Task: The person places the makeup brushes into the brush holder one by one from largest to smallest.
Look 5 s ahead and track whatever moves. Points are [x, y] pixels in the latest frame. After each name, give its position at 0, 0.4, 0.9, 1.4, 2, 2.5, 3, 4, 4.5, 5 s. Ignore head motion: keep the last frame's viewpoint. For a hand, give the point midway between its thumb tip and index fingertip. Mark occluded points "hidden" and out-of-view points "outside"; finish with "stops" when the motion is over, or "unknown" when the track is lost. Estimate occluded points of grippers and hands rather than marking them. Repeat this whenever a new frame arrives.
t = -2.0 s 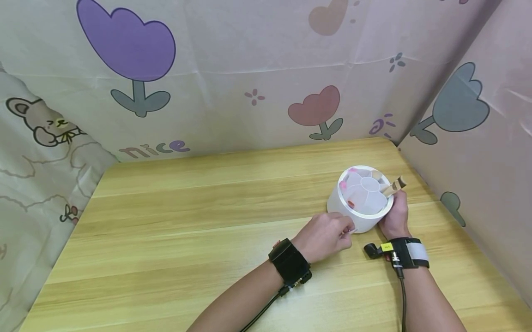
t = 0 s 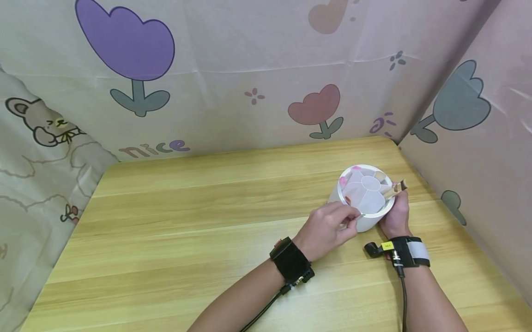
left hand: [364, 223] [366, 220] [364, 216] [364, 213] [360, 207] [360, 205] [365, 204] [367, 211] [362, 210] [361, 211]

